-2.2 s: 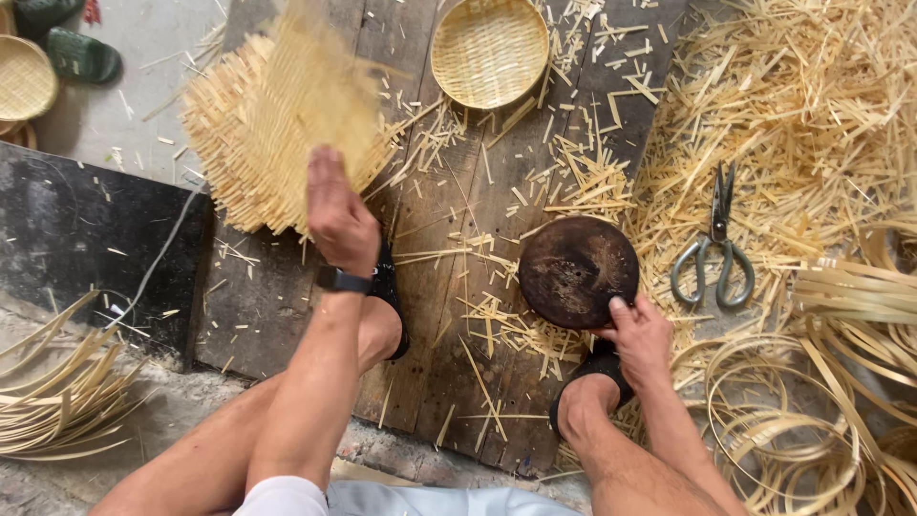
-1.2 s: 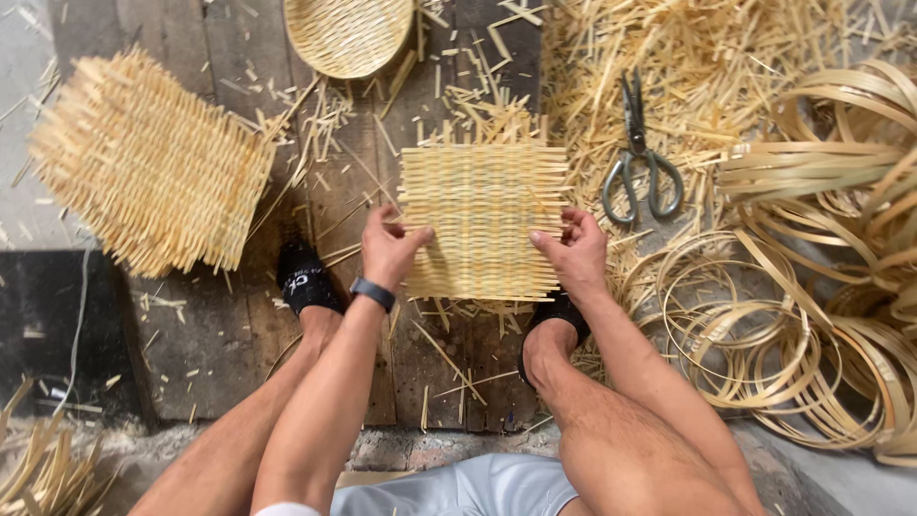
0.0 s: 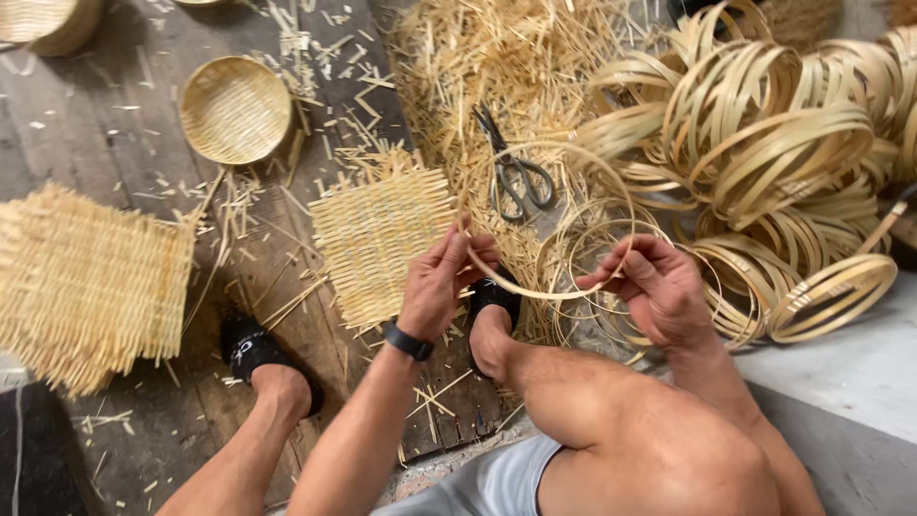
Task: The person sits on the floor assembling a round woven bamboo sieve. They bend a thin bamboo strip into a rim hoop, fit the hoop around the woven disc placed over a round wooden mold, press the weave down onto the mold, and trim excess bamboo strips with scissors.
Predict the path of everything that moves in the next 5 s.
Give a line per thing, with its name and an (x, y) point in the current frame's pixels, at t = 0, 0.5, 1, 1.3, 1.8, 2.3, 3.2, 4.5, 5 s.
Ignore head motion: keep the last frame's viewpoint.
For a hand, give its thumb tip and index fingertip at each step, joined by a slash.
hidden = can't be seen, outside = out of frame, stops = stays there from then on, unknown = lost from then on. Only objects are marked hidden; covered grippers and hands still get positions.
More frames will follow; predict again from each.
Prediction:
square woven bamboo mat: (387, 241) (387, 241) (387, 241) (387, 241) (387, 241) (387, 241) (387, 241) (387, 241) (381, 204)
thin bamboo rim hoop: (547, 221) (462, 213) (469, 331) (462, 316) (379, 227) (400, 272) (401, 241) (403, 241) (409, 235)
left hand: (457, 240)/(465, 219) (370, 208)/(394, 192) (347, 205)/(398, 268) (331, 217)/(378, 270) (268, 213)/(311, 208) (330, 216)/(336, 238) (347, 249)/(341, 246) (351, 253)/(342, 250) (386, 201)/(386, 193)
right hand: (635, 256)/(625, 245) (483, 260)/(421, 261) (393, 277)/(383, 261) (381, 268)/(384, 258) (450, 144)/(428, 180) (429, 189)/(432, 224) (445, 219)/(444, 209) (447, 218)/(450, 208) (387, 304)/(371, 249)

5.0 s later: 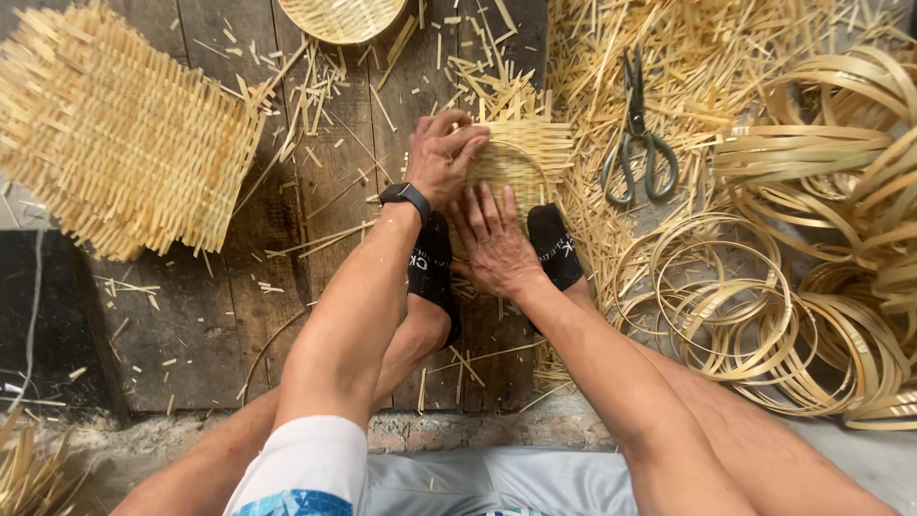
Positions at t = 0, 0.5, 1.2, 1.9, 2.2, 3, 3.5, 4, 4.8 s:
square woven bamboo mat: (509, 175) (499, 100) hidden (623, 200) (571, 150) (554, 204) (572, 207) (568, 212) (571, 199)
round dark wooden mold: hidden hidden hidden (465, 198) (479, 197) (484, 201) (492, 205) (491, 217) (480, 209)
thin bamboo rim hoop: (499, 193) (482, 205) (487, 197) (465, 198) (479, 197) (484, 201) (492, 205) (491, 217) (480, 209)
large metal scissors: (636, 129) (636, 129) (636, 129) (631, 132) (638, 172) (587, 214) (582, 196) (556, 186) (557, 186)
left hand: (484, 145)/(487, 133) (481, 139)/(479, 136) (491, 167)/(477, 128) (509, 217)/(459, 163) (508, 237)/(504, 169) (510, 238)/(492, 177) (517, 244)/(513, 184) (492, 256)/(519, 204) (499, 246)/(498, 187)
right hand: (450, 262)/(454, 198) (485, 157)/(482, 139) (669, 157)/(674, 164) (614, 185)/(640, 161) (603, 210)/(611, 205) (568, 243)/(601, 235) (585, 213)/(612, 205) (579, 198)/(598, 193) (575, 197)/(593, 190)

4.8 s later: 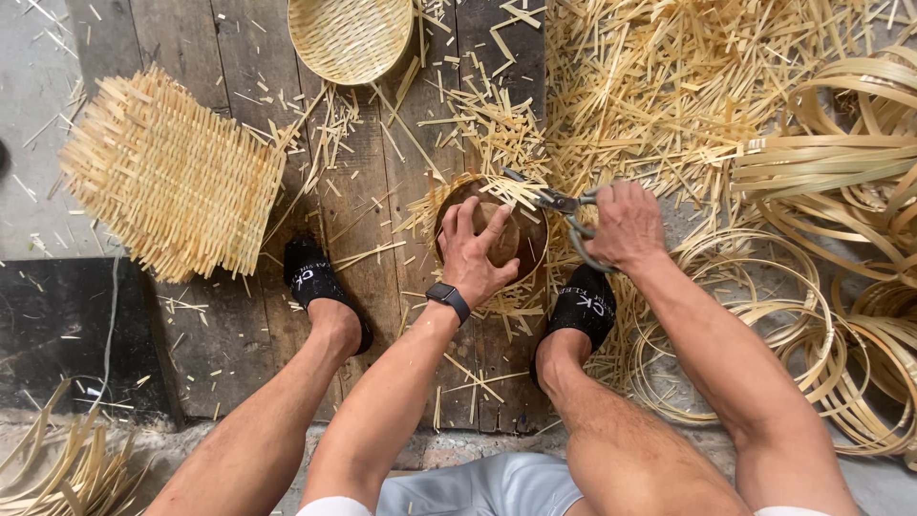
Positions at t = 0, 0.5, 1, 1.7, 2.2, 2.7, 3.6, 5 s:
square woven bamboo mat: (490, 229) (485, 233) (484, 236) (485, 235) (484, 235) (487, 234) (485, 234) (495, 252)
round dark wooden mold: (491, 231) (487, 236) (487, 239) (486, 238) (486, 235) (487, 235) (485, 234) (495, 251)
thin bamboo rim hoop: (491, 231) (487, 236) (487, 239) (487, 238) (486, 235) (487, 234) (485, 234) (495, 252)
large metal scissors: (567, 206) (575, 211) (569, 208) (567, 209) (567, 206) (559, 204) (637, 158) (656, 155)
left hand: (513, 267)/(508, 209) (501, 278)/(514, 217) (501, 280)/(513, 212) (499, 281)/(518, 219) (520, 270)/(498, 199) (496, 278)/(519, 213) (517, 275)/(509, 209) (448, 250)/(442, 245)
right hand: (594, 215)/(613, 208) (603, 212)/(618, 213) (590, 214)/(615, 206) (597, 216)/(615, 211) (601, 216)/(616, 206) (598, 217)/(609, 201) (617, 186)/(649, 188) (544, 255)/(546, 256)

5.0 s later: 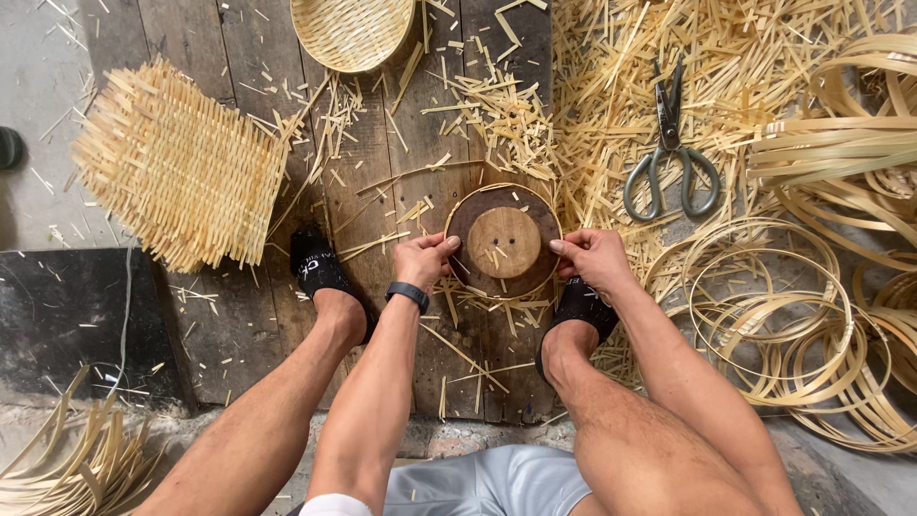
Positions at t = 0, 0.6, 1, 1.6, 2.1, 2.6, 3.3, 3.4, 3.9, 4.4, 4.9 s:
square woven bamboo mat: (503, 241) (508, 222) (497, 219) (457, 210) (469, 140) outside outside stops
square woven bamboo mat: (182, 166) (182, 166) (182, 166) (182, 166) (182, 166) (182, 166) (182, 166) (182, 166) (159, 153) (478, 200) (483, 200)
round dark wooden mold: (503, 241) (509, 221) (520, 218) (584, 237) (575, 261) (589, 271) (517, 210) (499, 200) (493, 194) hidden hidden
thin bamboo rim hoop: (503, 241) (508, 222) (502, 219) (457, 210) (469, 140) outside outside stops
left hand: (455, 239)/(449, 235) (479, 256)/(484, 257) (485, 239)/(479, 200) (401, 174)/(405, 180) (479, 208)/(488, 194) (363, 60)/(374, 43) (465, 193)/(463, 183) (445, 193)/(437, 180) (225, 183)/(223, 168) (482, 282)/(503, 256) (433, 214)/(423, 211)
right hand: (554, 244)/(555, 245) (547, 250)/(547, 256) (511, 249)/(554, 199) (628, 247)/(579, 228) (618, 274)/(575, 260) (627, 275)/(593, 265) (573, 209)/(534, 213) (552, 216)/(532, 218) (554, 244)/(547, 241) (551, 212)/(556, 195) (546, 208)/(555, 202)

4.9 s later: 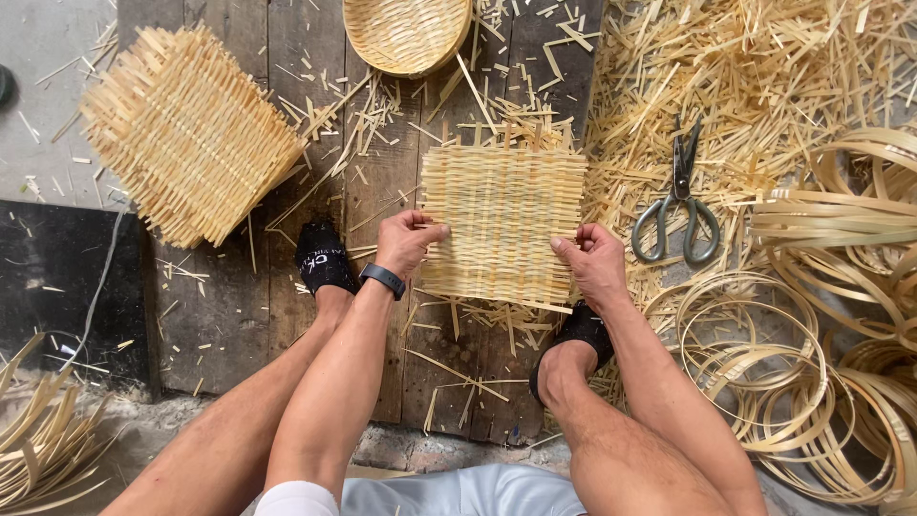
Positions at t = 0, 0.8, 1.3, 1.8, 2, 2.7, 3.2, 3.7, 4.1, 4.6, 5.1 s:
thin bamboo rim hoop: hidden hidden (834, 454) (694, 384) (656, 403) (565, 240) (541, 293) (513, 246) (506, 224) stops
left hand: (445, 230)/(435, 226) (485, 295)/(509, 246) (498, 288)/(504, 230) (647, 273)/(646, 262) (630, 200)/(633, 305) (441, 197)/(494, 191) (479, 202)/(471, 231) (450, 185)/(456, 201) (447, 208)/(443, 196) (445, 212)/(441, 200) (449, 217)/(443, 205)
right hand: (556, 241)/(564, 237) (584, 266)/(599, 262) (792, 402)/(825, 410) (746, 331)/(757, 323) (654, 323)/(653, 300) (742, 215)/(684, 216) (653, 229)/(631, 269) (606, 241)/(597, 237) (565, 220)/(572, 211) stops

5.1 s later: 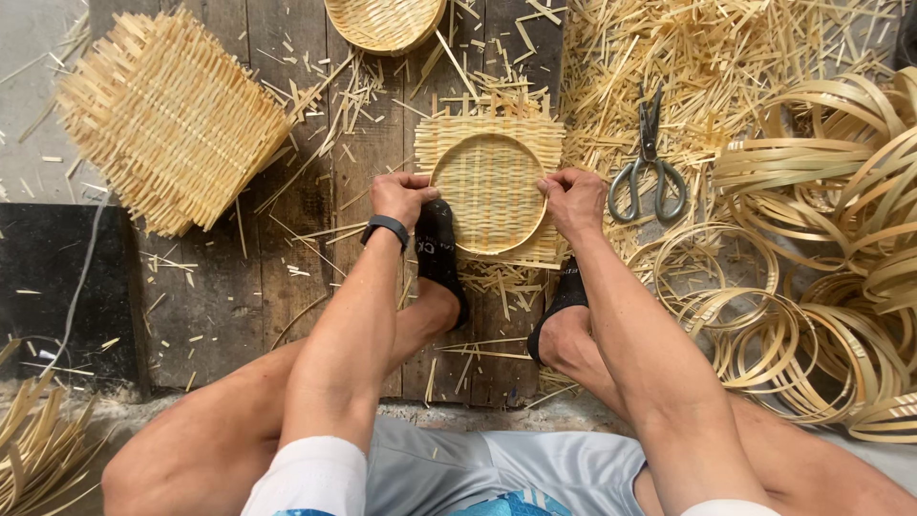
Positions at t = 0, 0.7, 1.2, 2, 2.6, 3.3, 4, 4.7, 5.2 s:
square woven bamboo mat: (489, 189) (489, 189) (501, 172) (494, 192) (500, 202) (508, 199) (505, 194) (511, 201) (502, 204)
round dark wooden mold: hidden hidden hidden hidden (480, 197) (494, 206) (497, 201) (502, 207) (492, 211)
thin bamboo rim hoop: (487, 193) (487, 196) (503, 194) (489, 201) (481, 200) (494, 206) (497, 201) (502, 207) (492, 211)
large metal scissors: (648, 159) (648, 159) (648, 159) (648, 159) (648, 159) (642, 206) (592, 214) (568, 194) (562, 191)
left hand: (434, 192)/(426, 181) (439, 184)/(429, 178) (495, 148)/(497, 144) (503, 180)/(490, 144) (462, 258)/(469, 235) (515, 238)/(504, 161) (519, 215)/(463, 129) (518, 240)/(510, 170) (500, 250)/(514, 179)
right hand: (541, 183)/(546, 183) (529, 188)/(545, 169) (471, 231)/(463, 187) (577, 113)/(568, 135) (626, 205)/(641, 192) (609, 228)/(617, 242) (568, 238)/(591, 253) (590, 207)/(607, 211) (589, 203)/(597, 206)

